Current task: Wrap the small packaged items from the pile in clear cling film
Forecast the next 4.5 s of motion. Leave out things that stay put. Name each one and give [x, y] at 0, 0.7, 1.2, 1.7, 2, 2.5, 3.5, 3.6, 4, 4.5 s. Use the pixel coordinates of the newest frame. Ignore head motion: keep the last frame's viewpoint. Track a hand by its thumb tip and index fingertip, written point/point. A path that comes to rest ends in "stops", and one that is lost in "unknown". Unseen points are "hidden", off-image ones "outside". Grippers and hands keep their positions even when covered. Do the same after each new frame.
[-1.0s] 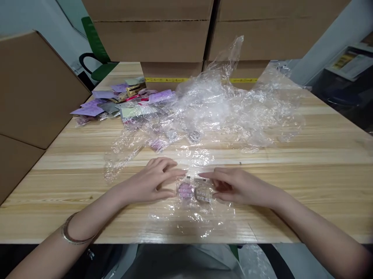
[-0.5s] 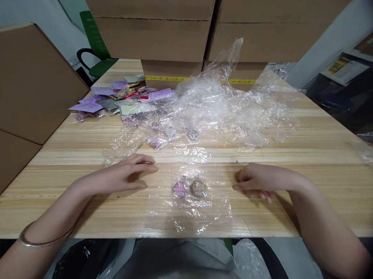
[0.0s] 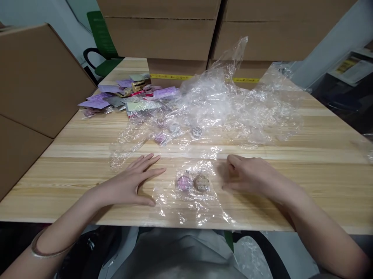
clear cling film sheet: [192, 191] [197, 178] [191, 173] [193, 172] [192, 172] [192, 169] [193, 170] [193, 173] [190, 171] [193, 172]
small round pink packaged item: [184, 184] [184, 184] [184, 184] [184, 180] [184, 178] [185, 175] [183, 173] [182, 178] [182, 175] [185, 175]
small round beige packaged item: [202, 184] [202, 184] [202, 184] [202, 184] [201, 180] [200, 175] [199, 174] [199, 179] [200, 177] [201, 176]
left hand: [153, 204]/[165, 169] [189, 183]/[207, 178] [183, 192]/[195, 167] [181, 193]/[197, 178] [178, 185]/[196, 175] [181, 169]/[177, 174] [182, 178]/[188, 169] [181, 174]/[188, 167] [178, 182]/[190, 170] [182, 174]/[186, 164]
right hand: [228, 186]/[232, 177] [209, 184]/[212, 185] [206, 174]/[208, 176] [205, 172]/[204, 173] [202, 191]/[190, 179] [206, 168]/[211, 176] [205, 178]/[203, 169] [204, 175]/[206, 167] [204, 187]/[194, 170] [206, 172]/[210, 168]

